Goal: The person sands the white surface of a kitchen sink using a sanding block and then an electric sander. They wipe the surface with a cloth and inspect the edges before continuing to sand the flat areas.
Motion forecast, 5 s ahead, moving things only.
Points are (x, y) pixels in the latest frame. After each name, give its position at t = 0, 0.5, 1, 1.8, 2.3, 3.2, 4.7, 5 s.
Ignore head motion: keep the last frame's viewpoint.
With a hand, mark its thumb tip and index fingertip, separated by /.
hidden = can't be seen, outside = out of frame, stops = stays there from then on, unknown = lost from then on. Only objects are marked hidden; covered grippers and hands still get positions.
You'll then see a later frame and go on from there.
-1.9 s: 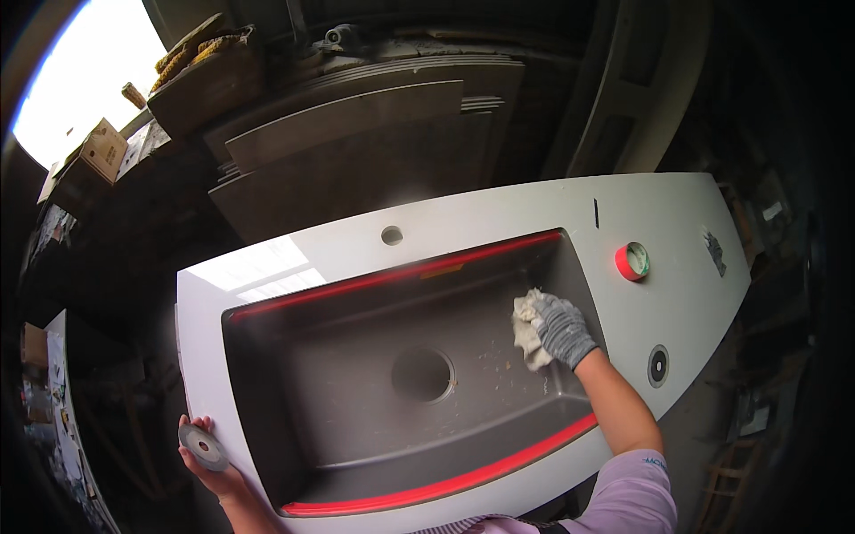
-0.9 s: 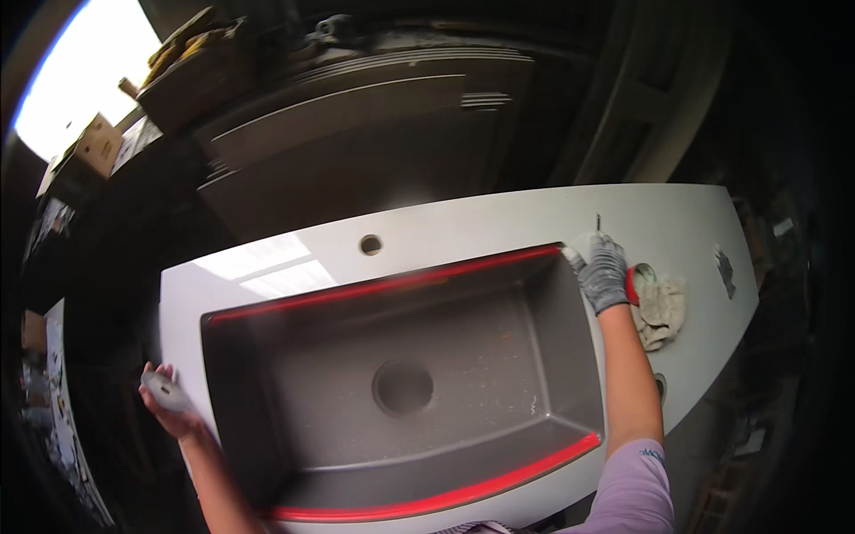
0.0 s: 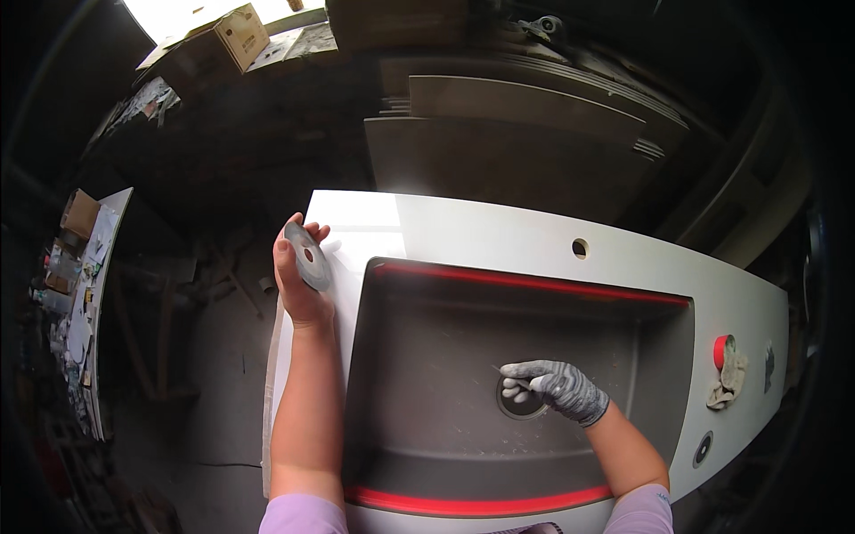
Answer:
thin metal utility blade: (505, 371) (420, 326) (392, 292) (378, 269) (376, 269) hidden hidden hidden
left hand: (272, 244)/(296, 217) (274, 245)/(300, 219) (273, 246)/(300, 219) (271, 246)/(296, 220) (265, 246)/(298, 219) (265, 245)/(300, 218) (272, 241)/(303, 215) (252, 239)/(297, 214)
right hand: (524, 384)/(506, 367) (426, 324)/(419, 325) (401, 292)/(381, 303) (379, 276)/(380, 275) (375, 275)/(381, 275) (373, 280)/(376, 274) (374, 294)/(375, 288) (370, 297)/(372, 290)

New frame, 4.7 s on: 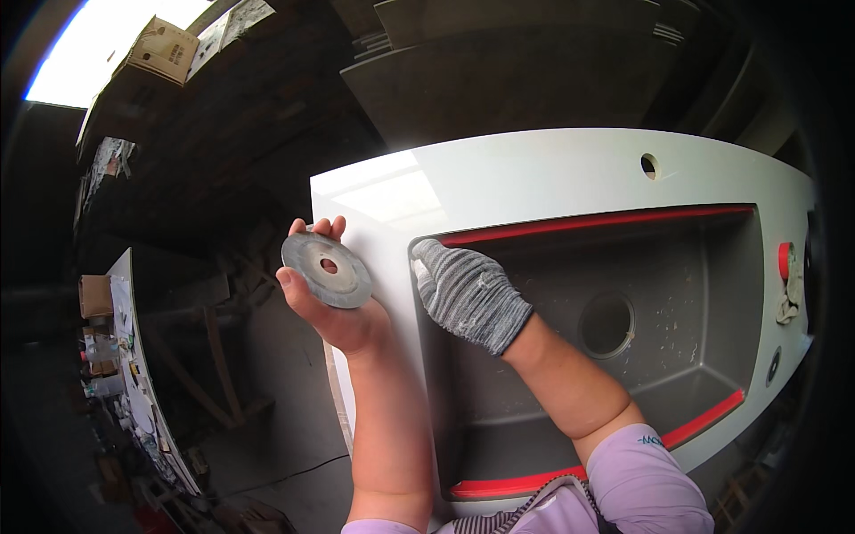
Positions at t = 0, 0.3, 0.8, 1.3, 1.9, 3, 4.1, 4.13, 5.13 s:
round metal grinding disc: (326, 268) (320, 267) (306, 270) (307, 268) (308, 266) (313, 262) (313, 261) (313, 262) (306, 264)
thin metal utility blade: hidden hidden (416, 259) (421, 253) hidden hidden (426, 321) (427, 323) hidden
left hand: (286, 265)/(315, 210) (262, 270)/(306, 212) (243, 272)/(298, 215) (242, 271)/(298, 216) (244, 271)/(297, 215) (249, 267)/(299, 212) (249, 266)/(301, 209) (249, 266)/(301, 209) (239, 269)/(294, 211)
right hand: (430, 271)/(430, 261) (427, 276)/(426, 265) (425, 266)/(424, 257) (434, 265)/(425, 247) (429, 265)/(429, 254) (429, 286)/(433, 277) (437, 337)/(436, 324) (438, 340)/(436, 327) (444, 330)/(433, 332)

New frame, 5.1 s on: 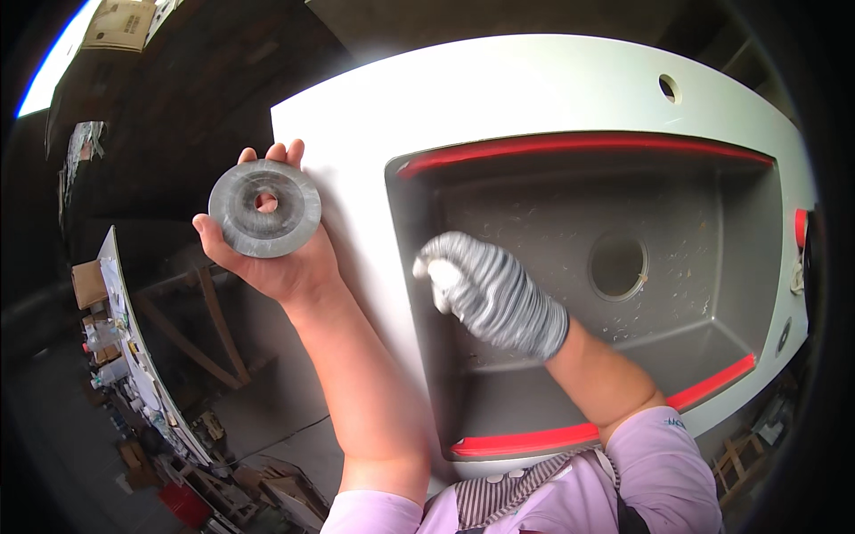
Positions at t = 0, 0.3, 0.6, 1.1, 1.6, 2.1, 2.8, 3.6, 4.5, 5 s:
right hand: (432, 270)/(420, 272) (440, 175)/(417, 188) (462, 402)/(452, 404) (458, 395)/(464, 394) (421, 254)/(412, 242) (421, 261)/(411, 244) (422, 271)/(416, 253) (425, 292)/(420, 276) (427, 303)/(424, 289) (428, 317)/(426, 307)

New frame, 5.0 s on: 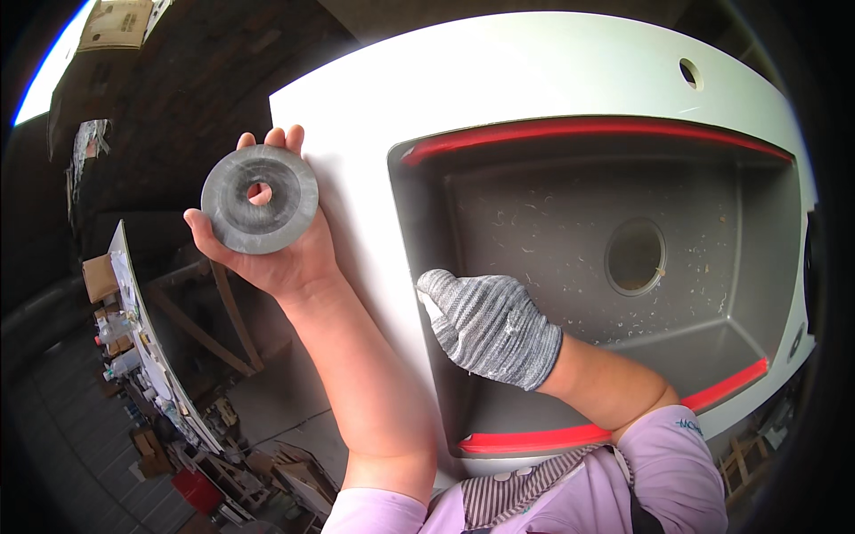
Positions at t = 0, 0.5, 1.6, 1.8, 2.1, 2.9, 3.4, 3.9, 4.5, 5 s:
round metal grinding disc: (259, 198) (261, 198) (259, 196) (258, 194) (259, 193) (259, 186) (314, 345) (311, 369) stops
left hand: (180, 220)/(243, 138) (181, 220)/(244, 138) (181, 219)/(245, 136) (181, 219)/(246, 135) (181, 217)/(242, 135) (181, 216)/(245, 133) (240, 359)/(294, 283) (247, 386)/(292, 313) (246, 381)/(295, 305) (246, 379)/(294, 306)
right hand: (437, 309)/(435, 299) (441, 327)/(439, 320) (446, 357)/(446, 344) (447, 364)/(445, 351) (446, 367)/(446, 355) (447, 362)/(449, 349) (445, 364)/(448, 353) (452, 378)/(452, 363) (455, 388)/(455, 376) (454, 410)/(457, 398)

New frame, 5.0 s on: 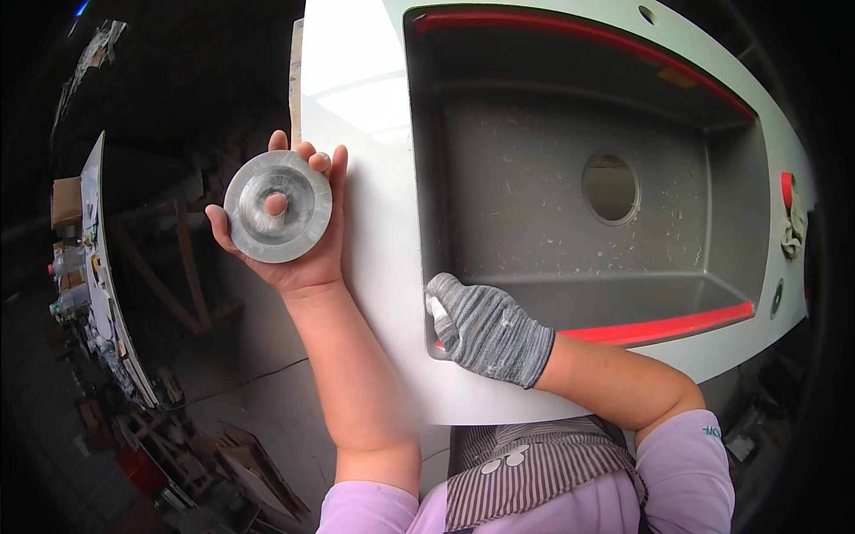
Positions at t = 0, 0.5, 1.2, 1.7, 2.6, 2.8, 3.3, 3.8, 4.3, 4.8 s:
round metal grinding disc: (278, 206) (278, 205) (225, 250) (236, 233) (246, 222) (247, 219) (248, 214) (248, 215) (239, 222) (230, 228)
thin metal utility blade: hidden hidden hidden outside (436, 143) (436, 209) hidden hidden hidden (523, 316)
left hand: (199, 216)/(280, 136) (198, 218)/(279, 134) (178, 278)/(199, 202) (184, 256)/(215, 183) (188, 246)/(228, 172) (191, 244)/(229, 169) (191, 240)/(232, 168) (194, 235)/(235, 162) (182, 238)/(223, 169) (177, 246)/(216, 178)
right hand: (431, 313)/(434, 301) (436, 330)/(439, 316) (392, 329)/(367, 345) outside (441, 148)/(449, 155) (442, 212)/(452, 211) (463, 316)/(465, 304) (426, 301)/(419, 314) (427, 96)/(407, 101) (532, 310)/(529, 315)

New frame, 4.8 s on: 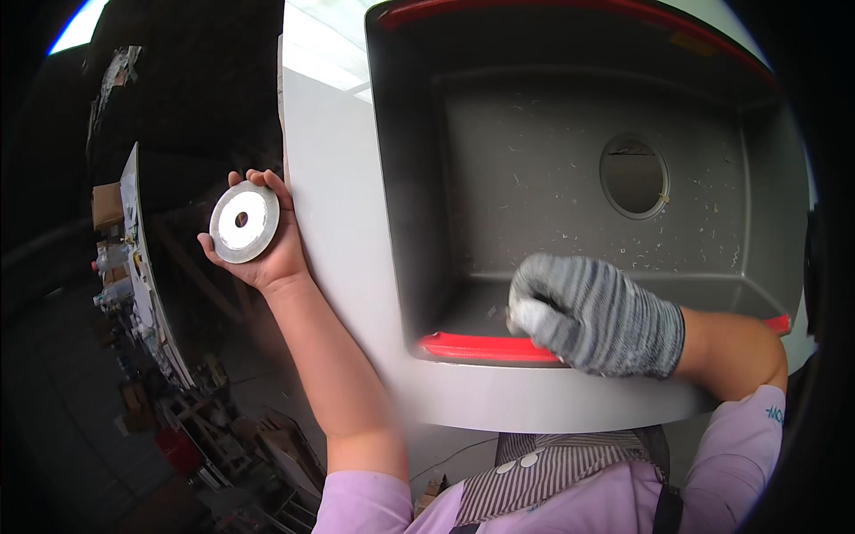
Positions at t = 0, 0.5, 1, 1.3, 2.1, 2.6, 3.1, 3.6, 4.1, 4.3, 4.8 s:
round metal grinding disc: (244, 222) (248, 215) (253, 211) (260, 206) (265, 198) stops
thin metal utility blade: (512, 316) (527, 351) (551, 353) (485, 320) (433, 258) (438, 254) (440, 257) (444, 283) (446, 292) (444, 302) hidden
left hand: (196, 239)/(231, 178) (198, 229)/(235, 172) (204, 225)/(241, 168) (211, 221)/(248, 165) (216, 215)/(255, 158) (216, 214)/(255, 158) (220, 212)/(257, 154) (219, 212)/(258, 153) (219, 210)/(258, 152) (218, 210)/(257, 152) (218, 216)/(256, 160)
right hand: (518, 311)/(521, 315) (550, 359)/(534, 342) (554, 369)/(530, 343) (498, 327)/(499, 309) (438, 269)/(442, 249) (442, 270)/(449, 250) (443, 277)/(452, 257) (445, 298)/(453, 280) (449, 309)/(458, 302) (445, 323)/(459, 310) (415, 356)/(417, 374)

